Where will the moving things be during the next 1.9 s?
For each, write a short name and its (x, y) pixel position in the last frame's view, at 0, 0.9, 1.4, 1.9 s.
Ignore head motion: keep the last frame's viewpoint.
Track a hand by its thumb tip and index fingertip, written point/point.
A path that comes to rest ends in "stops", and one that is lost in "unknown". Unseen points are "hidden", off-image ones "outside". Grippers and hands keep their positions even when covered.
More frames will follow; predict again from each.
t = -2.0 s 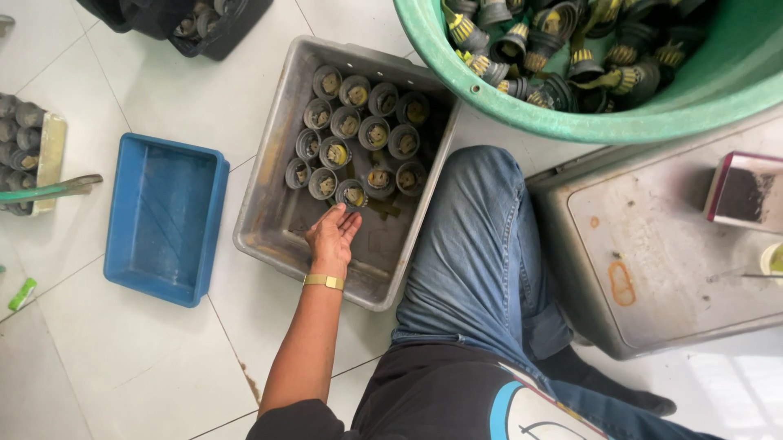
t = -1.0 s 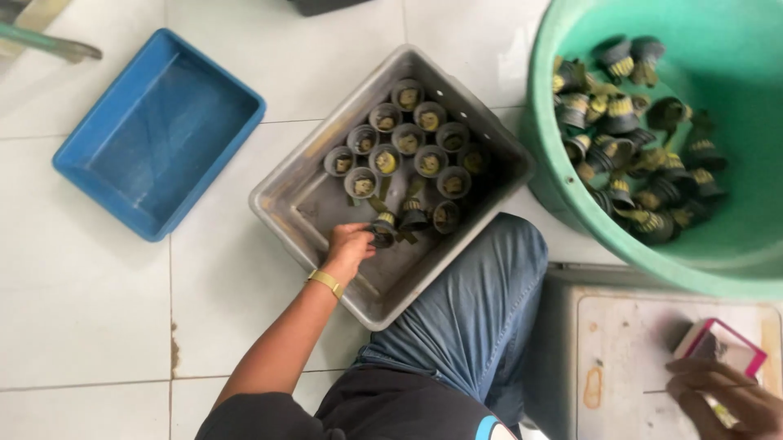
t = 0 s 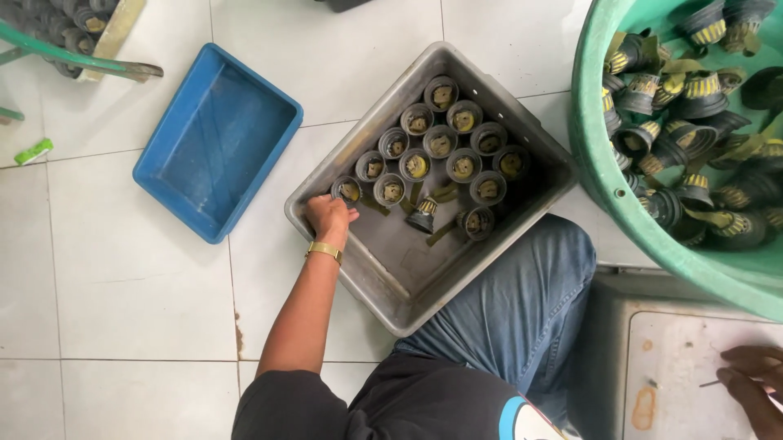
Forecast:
thin wooden stick: (724, 380) hidden hidden (715, 366)

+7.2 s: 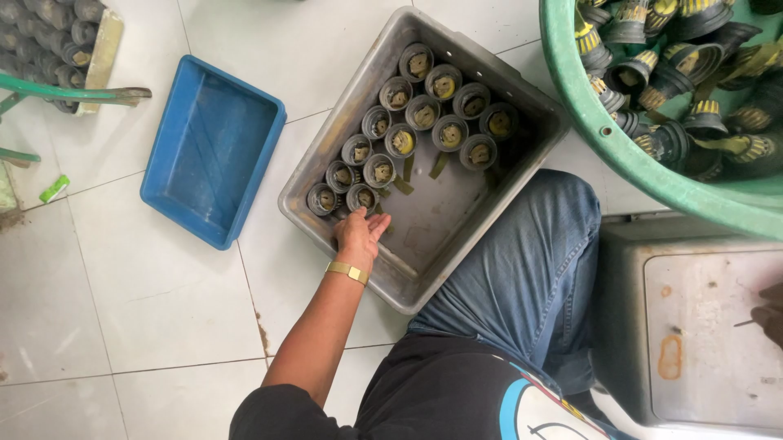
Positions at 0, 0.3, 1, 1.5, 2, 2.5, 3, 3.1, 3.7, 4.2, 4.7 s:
gray net pot with yellow sponge: (361, 198) (360, 214) stops
gray net pot with green wick: hidden hidden (652, 96) outside outside outside outside outside outside outside outside
left hand: (362, 208)/(363, 210) (420, 206)/(412, 191) (624, 101)/(626, 103) outside outside outside outside outside outside outside outside

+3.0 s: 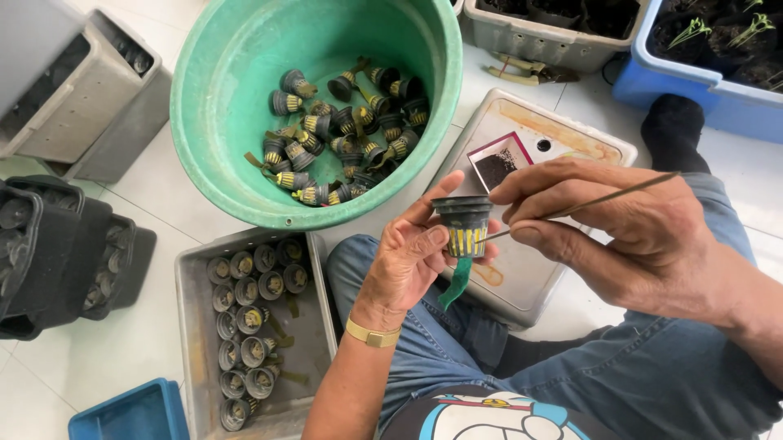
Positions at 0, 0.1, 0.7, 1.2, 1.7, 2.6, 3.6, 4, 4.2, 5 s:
gray net pot with green wick: (464, 224) (464, 223) (469, 220) (465, 215) (465, 209) (466, 199) (464, 194) (463, 198) (463, 193) (478, 192)
thin wooden stick: (577, 208) (586, 205) (563, 196) (573, 191) (573, 147) (592, 150) (604, 153) (592, 158) (603, 155) (644, 124)
left hand: (444, 232)/(460, 175) (443, 231)/(461, 176) (456, 229)/(461, 184) (462, 225)/(456, 181) (437, 215)/(447, 166) (446, 206)/(459, 192) (454, 209)/(450, 172) (451, 210)/(453, 184) (458, 208)/(448, 176) (459, 201)/(470, 188)
right hand: (529, 239)/(519, 225) (530, 241)/(521, 226) (525, 232)/(512, 223) (524, 222)/(514, 216) (536, 186)/(521, 187) (542, 190)/(524, 189) (545, 190)/(538, 200) (539, 196)/(532, 204) (540, 190)/(539, 202) (574, 161)/(559, 166)

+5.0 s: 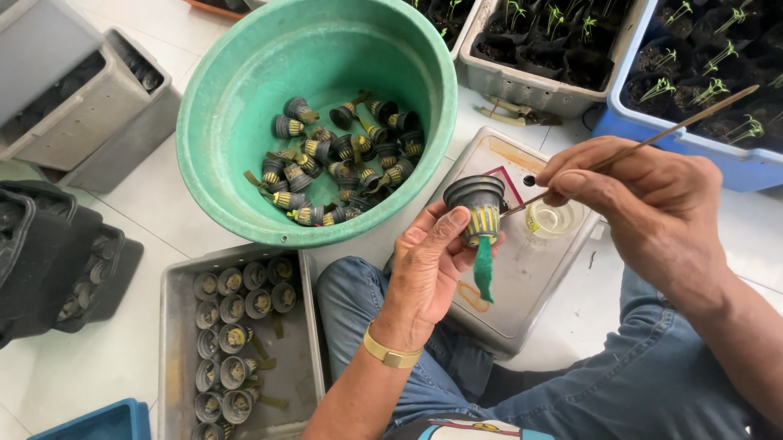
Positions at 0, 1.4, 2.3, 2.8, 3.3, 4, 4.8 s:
gray net pot with green wick: (477, 207) (480, 203) (477, 202) (456, 235) (477, 245) (480, 246) (489, 246)
thin wooden stick: (629, 150) (601, 155) (583, 174) (641, 247) (587, 255) (586, 270) (589, 262)
left hand: (460, 213)/(470, 203) (470, 215)/(462, 180) (481, 213)/(465, 185) (469, 258)/(424, 195) (477, 260)/(452, 216) (489, 259)/(458, 210) (493, 256)/(478, 216)
right hand: (567, 180)/(553, 185) (546, 192)/(536, 197) (527, 206)/(520, 201) (564, 245)/(554, 243) (517, 261)/(515, 237) (512, 275)/(506, 248) (514, 262)/(510, 243)

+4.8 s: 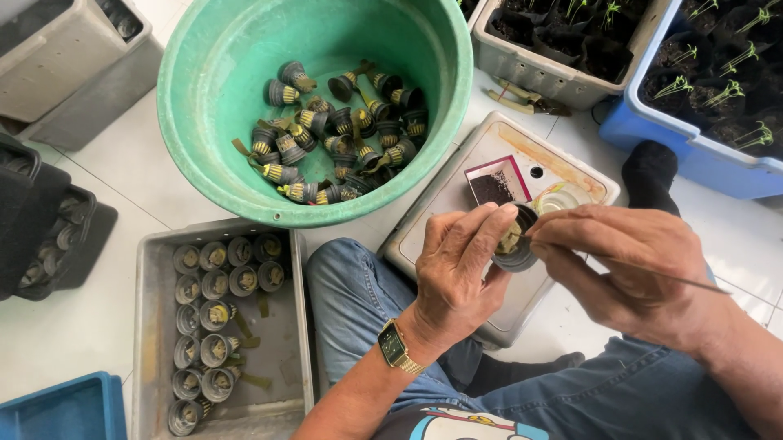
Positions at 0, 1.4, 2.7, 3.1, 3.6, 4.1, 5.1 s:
gray net pot with green wick: (514, 238) (514, 232) (519, 240) (516, 245) (533, 260) (403, 174) (378, 165)
thin wooden stick: (624, 263) (634, 259) (625, 253) (632, 194) (590, 166) (604, 173) (637, 156)
left hand: (514, 249)/(509, 206) (521, 248)/(507, 203) (516, 253)/(512, 209) (508, 261)/(507, 200) (523, 277)/(544, 216) (414, 184)/(392, 137) (397, 179)/(363, 133)
right hand: (540, 257)/(540, 238) (546, 259)/(545, 237) (545, 258)/(543, 233) (583, 209)/(575, 199) (576, 192)/(559, 187) (601, 176)/(598, 175) (625, 163)/(619, 164)

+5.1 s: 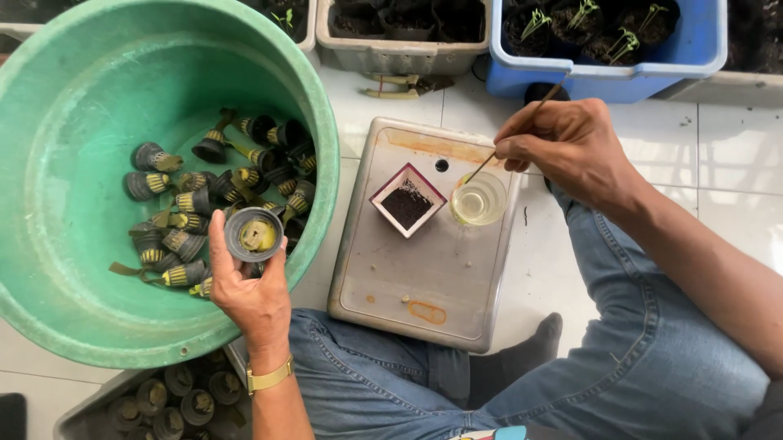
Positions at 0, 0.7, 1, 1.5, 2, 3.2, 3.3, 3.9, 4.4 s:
gray net pot with green wick: (254, 235) (262, 232) (279, 230) (292, 217) (299, 238) (300, 243) (300, 243) stops
thin wooden stick: (515, 130) (526, 124) (531, 116) (487, 148) (434, 162) (434, 181) (434, 181) (431, 187) (448, 159)
left hand: (285, 239)/(220, 209) (290, 240)/(227, 205) (297, 236)/(240, 201) (317, 230)/(260, 181) (323, 250)/(270, 195) (319, 257)/(272, 203) (318, 256)/(272, 202) (321, 255)/(274, 203) (318, 249)/(268, 200)
right hand: (506, 142)/(501, 142) (535, 119)/(530, 129) (526, 123)/(520, 128) (483, 152)/(484, 149) (428, 172)/(423, 172) (432, 191)/(426, 188) (431, 191)/(427, 189) (428, 195)/(422, 192) (438, 175)/(434, 175)

